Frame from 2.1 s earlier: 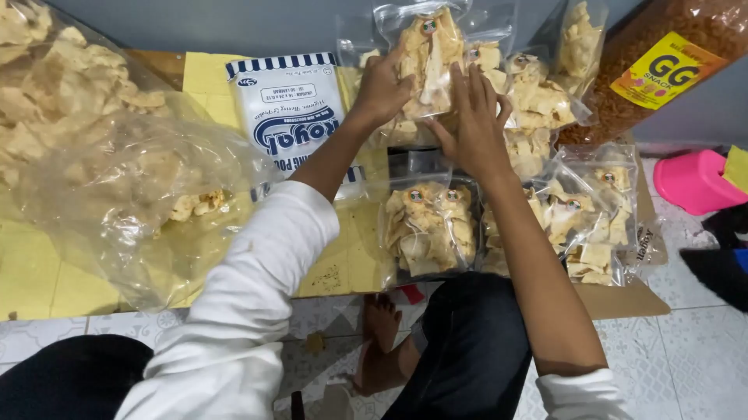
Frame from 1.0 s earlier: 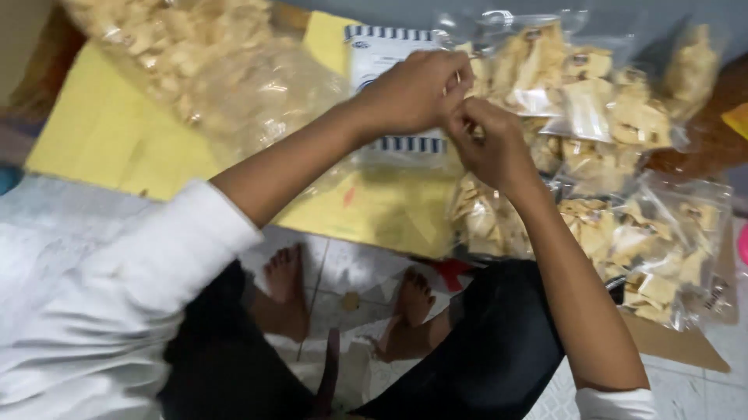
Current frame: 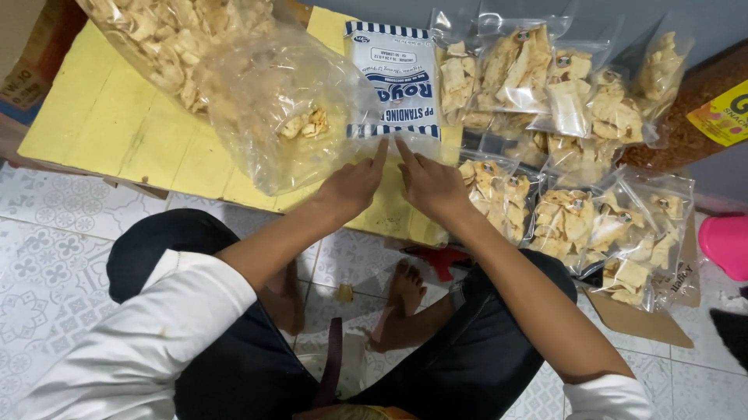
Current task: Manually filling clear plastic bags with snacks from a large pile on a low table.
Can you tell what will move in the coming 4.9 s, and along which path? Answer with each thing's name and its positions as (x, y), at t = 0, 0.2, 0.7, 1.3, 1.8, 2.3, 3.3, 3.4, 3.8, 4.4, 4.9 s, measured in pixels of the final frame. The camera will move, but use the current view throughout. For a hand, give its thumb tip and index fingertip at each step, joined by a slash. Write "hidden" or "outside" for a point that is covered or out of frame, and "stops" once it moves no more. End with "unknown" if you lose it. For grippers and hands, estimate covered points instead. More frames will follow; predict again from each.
clear zip pouch with round sticker: hidden hidden hidden (403, 148) (392, 172) (423, 145) (414, 109) (411, 101) (407, 95) (414, 105) (408, 94)
left hand: (362, 188)/(382, 146) (367, 191)/(385, 141) (368, 195)/(384, 143) (377, 187)/(385, 143) (376, 195)/(376, 193) (396, 121)/(409, 119) (413, 106)/(418, 90) (415, 107)/(416, 95) (418, 116)/(402, 90) (409, 121)/(388, 89) (413, 115)/(402, 81)
right hand: (403, 167)/(399, 144) (399, 162)/(402, 141) (404, 161)/(405, 139) (416, 155)/(407, 155) (410, 190)/(407, 194) (456, 144)/(454, 133) (415, 122)/(419, 104) (415, 128)/(418, 106) (419, 129)/(416, 106) (402, 144)/(396, 131) (403, 139)/(413, 104)

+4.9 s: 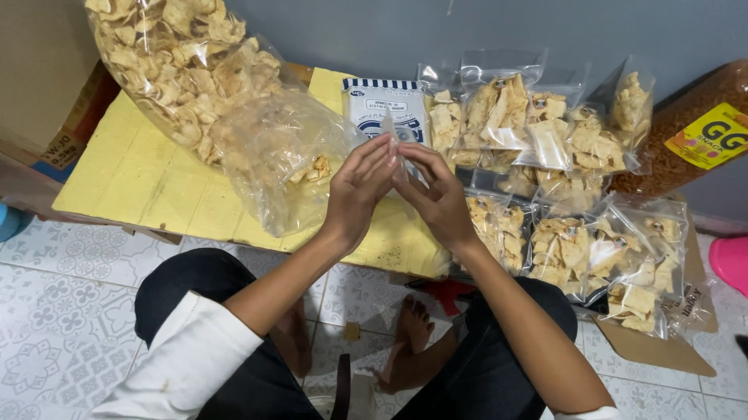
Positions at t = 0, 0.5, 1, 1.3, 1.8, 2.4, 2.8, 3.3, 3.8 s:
clear zip pouch with round sticker: (393, 142) (387, 144) (388, 142) (403, 141) (393, 139) (398, 145) (380, 145) (369, 143) (374, 135)
left hand: (398, 161)/(388, 132) (399, 167)/(382, 139) (396, 167)/(375, 138) (400, 163)/(387, 135) (392, 159)/(389, 133) (388, 166)/(388, 154) (396, 176)/(386, 173) (375, 165)/(395, 168) (379, 164)/(392, 160)
right hand: (391, 181)/(398, 151) (399, 180)/(401, 153) (401, 182)/(395, 157) (385, 188)/(388, 162) (393, 184)/(398, 150) (378, 202)/(395, 157) (405, 175)/(400, 157) (387, 178)/(383, 160) (392, 179)/(391, 160)

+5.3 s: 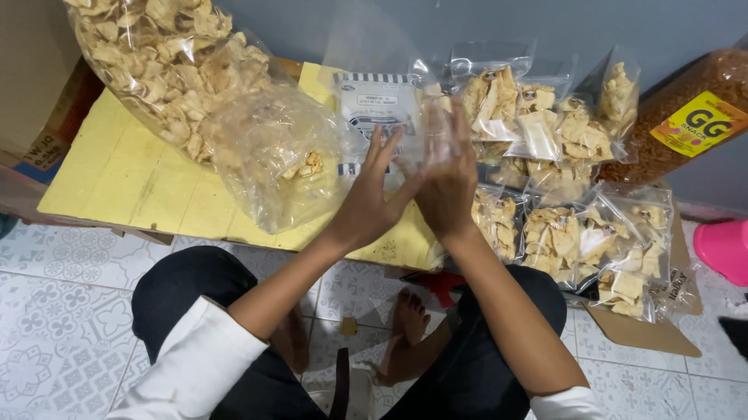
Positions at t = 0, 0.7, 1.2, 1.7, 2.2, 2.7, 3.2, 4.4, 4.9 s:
clear zip pouch with round sticker: (383, 91) (331, 94) (291, 89) (366, 118) (405, 140) (409, 159) (356, 148) (118, 86) (126, 92)
left hand: (431, 174)/(402, 129) (417, 148)/(349, 109) (397, 171)/(326, 89) (440, 239)/(427, 151) (459, 253)/(388, 147) (458, 270)/(415, 181) (425, 227)/(364, 133) (150, 137)/(120, 55) (167, 136)/(136, 63)
right hand: (399, 150)/(431, 107) (395, 163)/(399, 142) (411, 188)/(392, 167) (377, 208)/(374, 154) (395, 182)/(394, 137) (401, 167)/(381, 133) (373, 214)/(350, 181) (301, 165)/(301, 181) (306, 176)/(309, 159)

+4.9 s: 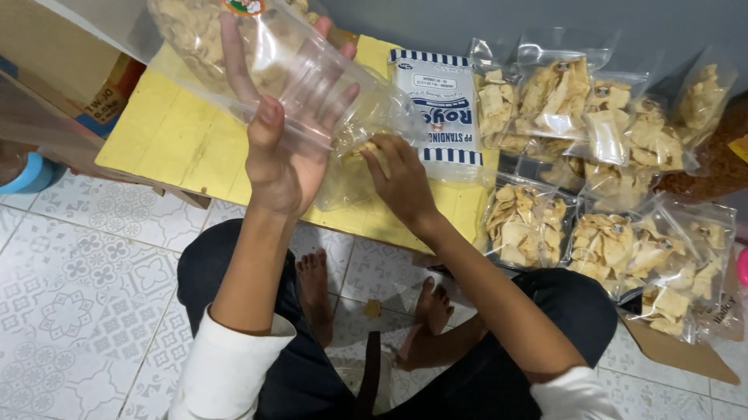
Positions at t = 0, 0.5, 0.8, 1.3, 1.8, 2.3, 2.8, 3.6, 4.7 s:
clear zip pouch with round sticker: (228, 52) (239, 44) (262, 68) (198, 87) (201, 99) (238, 105) (264, 109) (257, 129) (238, 118)
long flat yellow chip: (369, 152) (454, 167) (408, 160) (212, 84) (225, 82) (227, 69) (252, 78) hidden hidden
left hand: (274, 104)/(230, 21) (290, 116)/(289, 36) (330, 160)/(300, 63) (96, 148)/(202, 24) (133, 138)/(221, 73) (190, 148)/(264, 96) (228, 155)/(300, 74) (182, 156)/(302, 81) (187, 150)/(260, 82)
right hand: (365, 157)/(369, 139) (503, 182)/(503, 172) (458, 188)/(458, 166) (453, 136)/(434, 138) (354, 156)/(367, 173) (341, 154)/(364, 162) (435, 227)/(450, 195) (313, 175)/(292, 168) (349, 129)/(348, 142)

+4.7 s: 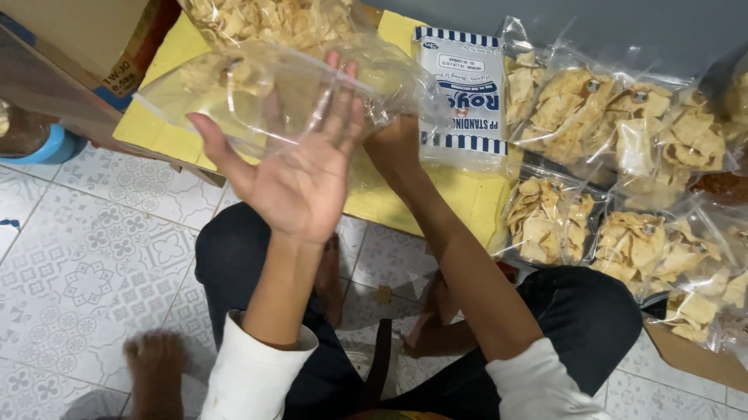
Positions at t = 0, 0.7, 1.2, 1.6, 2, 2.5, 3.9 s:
clear zip pouch with round sticker: (251, 99) (252, 97) (255, 104) (278, 110) (291, 112) (189, 108) (107, 116)
curled yellow chip: hidden hidden hidden (419, 150) (386, 153) (207, 124) hidden
left hand: (197, 134)/(276, 60) (201, 134)/(272, 93) (201, 138)/(273, 93) (212, 139)/(289, 92) (251, 149)/(331, 73) (101, 164)/(227, 57) (37, 177)/(126, 95)
right hand: (368, 112)/(366, 126) (362, 88)/(363, 84) (363, 136)/(361, 145) (434, 216)/(442, 171) (433, 224)/(408, 181) (426, 157)/(375, 153) (281, 74)/(285, 69)

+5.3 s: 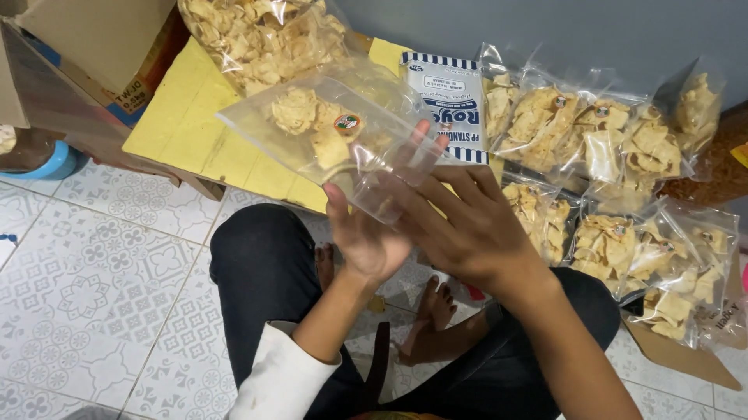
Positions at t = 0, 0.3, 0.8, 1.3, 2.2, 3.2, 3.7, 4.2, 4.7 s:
clear zip pouch with round sticker: (333, 138) (324, 134) (319, 135) (328, 136) (332, 135) (470, 117) (480, 99) (379, 107) (371, 124)
handful of yellow chips: (376, 163) (340, 146) (343, 143) (342, 137) (348, 140) hidden hidden hidden hidden
left hand: (325, 186)/(418, 129) (330, 184)/(415, 126) (350, 192)/(390, 129) (368, 195)/(413, 127) (337, 184)/(423, 126) (389, 156)/(363, 111) (402, 165)/(384, 115) (345, 145)/(341, 111) (384, 155)/(377, 113)
right hand: (399, 210)/(393, 192) (378, 197)/(366, 161) (381, 204)/(383, 178) (403, 192)/(412, 141) (399, 199)/(392, 179) (557, 71)/(542, 45) (653, 28)/(615, 27) (478, 162)/(474, 154) (407, 221)/(408, 143)

